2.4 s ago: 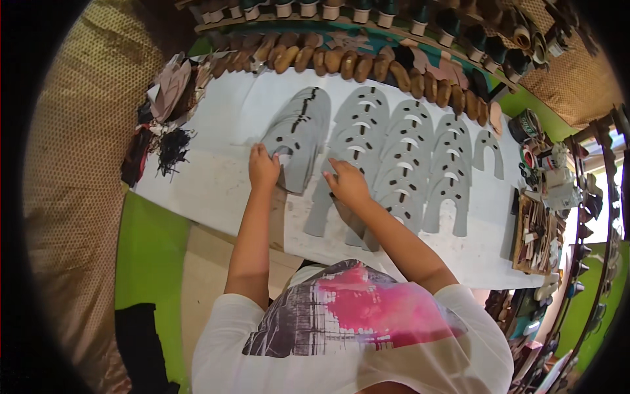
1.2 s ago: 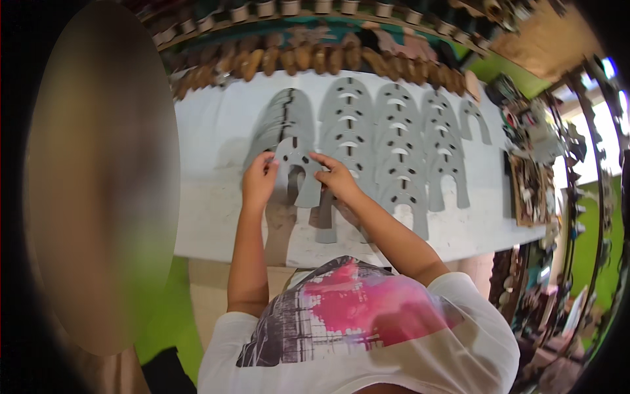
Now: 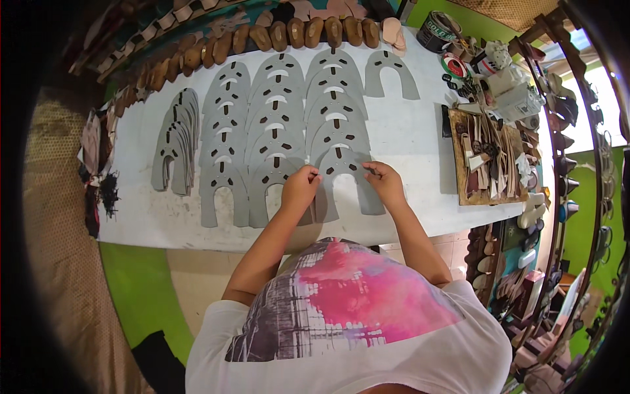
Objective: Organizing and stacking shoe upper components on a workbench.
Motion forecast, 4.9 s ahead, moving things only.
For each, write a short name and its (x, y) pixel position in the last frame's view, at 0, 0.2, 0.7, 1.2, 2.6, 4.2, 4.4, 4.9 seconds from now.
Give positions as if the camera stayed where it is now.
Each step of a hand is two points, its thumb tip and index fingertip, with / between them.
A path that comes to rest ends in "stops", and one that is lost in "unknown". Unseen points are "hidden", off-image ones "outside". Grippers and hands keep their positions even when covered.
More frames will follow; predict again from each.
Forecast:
grey U-shaped shoe upper: hidden hidden hidden hidden (171, 149) (389, 108) (391, 86) (390, 86)
left hand: (320, 178)/(315, 173) (320, 179)/(312, 172) (324, 183)/(317, 173) (339, 190)/(335, 164) (168, 165)/(167, 159) (359, 129)/(360, 111) (366, 104)/(365, 90) (365, 101)/(366, 87)
right hand: (365, 176)/(363, 165) (366, 180)/(363, 173) (366, 186)/(367, 179) (339, 182)/(345, 157) (193, 161)/(198, 144) (406, 120)/(401, 112) (409, 98)/(407, 90) (406, 99)/(407, 90)

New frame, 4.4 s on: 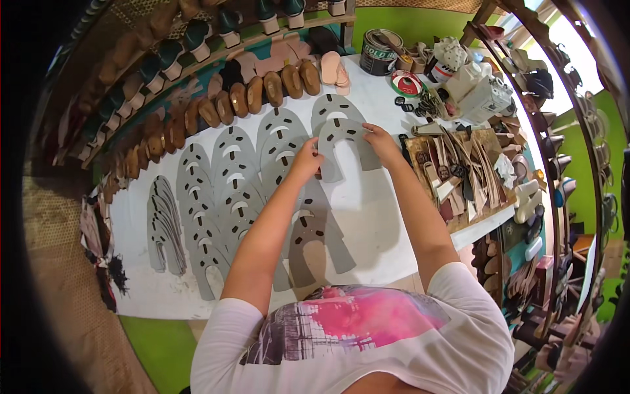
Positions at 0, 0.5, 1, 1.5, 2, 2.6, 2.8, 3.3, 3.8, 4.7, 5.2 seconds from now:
grey U-shaped shoe upper: hidden hidden hidden hidden (162, 233) (165, 231) (166, 231) (167, 239) (221, 249) (355, 154) (352, 156)
left hand: (323, 157)/(320, 140) (322, 153)/(320, 137) (339, 158)/(330, 136) (329, 173)/(319, 152) (178, 246)/(170, 241) (164, 248)/(158, 242) (162, 246)/(157, 241) (168, 252)/(166, 240) (217, 265)/(218, 248) (339, 172)/(336, 159) (334, 180)/(323, 164)
right hand: (365, 137)/(362, 128) (364, 137)/(364, 126) (351, 148)/(356, 130) (355, 151)/(364, 133) (274, 202)/(274, 188) (187, 252)/(188, 237) (184, 246)/(187, 238) (175, 244)/(180, 239) (239, 250)/(235, 240) (378, 159)/(374, 152) (371, 162)/(373, 149)

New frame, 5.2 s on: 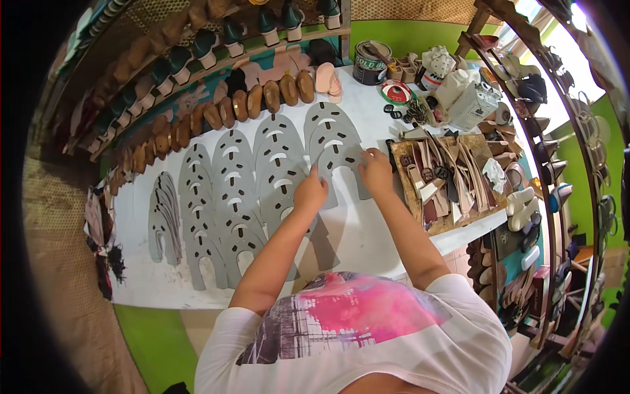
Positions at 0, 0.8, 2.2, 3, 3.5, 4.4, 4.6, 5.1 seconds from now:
grey U-shaped shoe upper: hidden hidden (161, 221) (164, 219) (248, 232) (352, 185) (350, 184) (348, 184)
left hand: (324, 182)/(314, 167) (329, 203)/(323, 181) (160, 236)/(157, 232) (160, 240)/(160, 235) (232, 257)/(237, 234) (333, 207)/(332, 191) (330, 207)/(328, 190) (324, 224)/(324, 210)
right hand: (359, 166)/(362, 154) (337, 192)/(346, 171) (175, 242)/(179, 228) (185, 229)/(187, 222) (268, 235)/(271, 224) (378, 195)/(378, 182) (375, 192)/(376, 179) (359, 204)/(360, 191)

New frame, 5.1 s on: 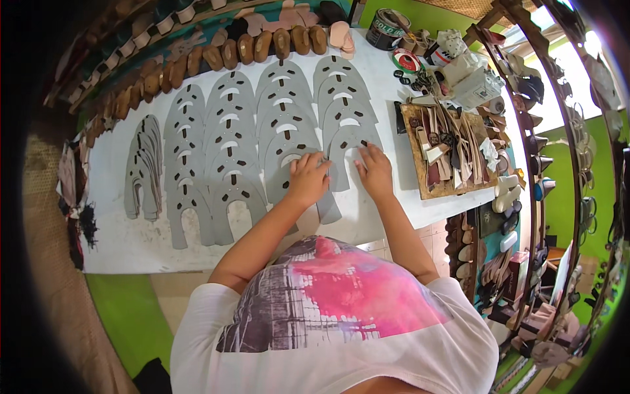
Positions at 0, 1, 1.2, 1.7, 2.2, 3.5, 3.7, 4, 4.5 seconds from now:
grey U-shaped shoe upper: hidden (147, 168) (147, 167) (148, 167) (207, 197) (358, 169) stops
left hand: (324, 178)/(326, 164) (139, 191)/(131, 188) (140, 192)/(133, 187) (134, 189)/(131, 185) (192, 216)/(199, 194) (337, 195)/(340, 178) (338, 205)/(339, 183) (340, 210)/(338, 187) (250, 197)/(241, 178)
right hand: (360, 162)/(363, 148) (168, 197)/(169, 182) (161, 199)/(162, 182) (159, 183)/(166, 179) (218, 197)/(218, 195) (384, 179)/(390, 169) (379, 181)/(384, 169) (380, 180)/(385, 165) (270, 199)/(269, 176)

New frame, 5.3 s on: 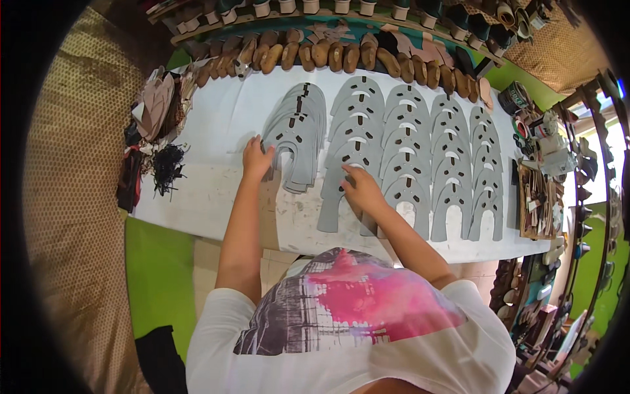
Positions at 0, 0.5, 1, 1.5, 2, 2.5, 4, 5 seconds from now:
stack of grey shoe uppers: (296, 128) (299, 127) (303, 129) (246, 120) (228, 125) (228, 117) stops
grey U-shaped shoe upper: hidden hidden hidden hidden hidden (229, 134) (319, 83) (317, 81)
left hand: (272, 147)/(258, 135) (287, 138)/(273, 119) (296, 138)/(293, 124) (245, 128)/(247, 109) (227, 141)/(220, 126) (221, 146)/(218, 139) (305, 93)/(304, 86) (221, 151)/(217, 144)
right hand: (343, 183)/(345, 166) (310, 145)/(331, 120) (318, 142)/(331, 129) (267, 127)/(284, 104) (256, 142)/(262, 126) (252, 148)/(254, 136) (340, 104)/(344, 95) (245, 157)/(249, 145)

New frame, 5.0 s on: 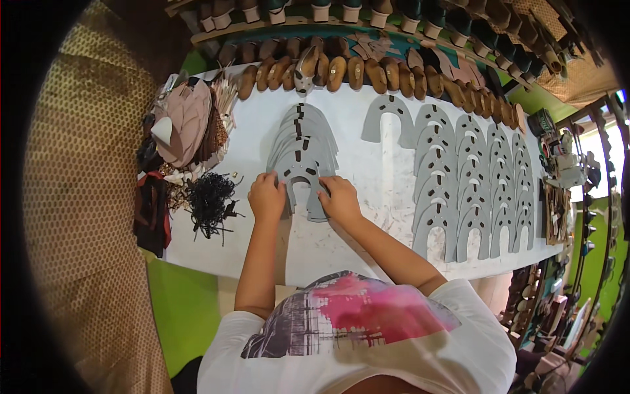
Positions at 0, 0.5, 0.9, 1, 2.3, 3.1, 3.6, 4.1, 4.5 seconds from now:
grey U-shaped shoe upper: (298, 167) (308, 163) (382, 138) (390, 132) stops
grey U-shaped shoe upper: hidden hidden hidden hidden (303, 158) (341, 165) (385, 153) stops
left hand: (282, 183)/(274, 174) (288, 179)/(283, 174) (361, 144)/(356, 142) (370, 138)/(366, 137) (282, 184)/(272, 171) (315, 175)/(313, 167) (358, 169)/(356, 159) (362, 170)/(358, 160) (344, 188)/(340, 180)
right hand: (320, 192)/(323, 178) (328, 181)/(329, 175) (398, 155)/(397, 152) (406, 148)/(407, 144) (321, 194)/(328, 174) (371, 187)/(365, 162) (408, 176)/(406, 163) (405, 182)/(404, 172) (386, 195)/(392, 182)

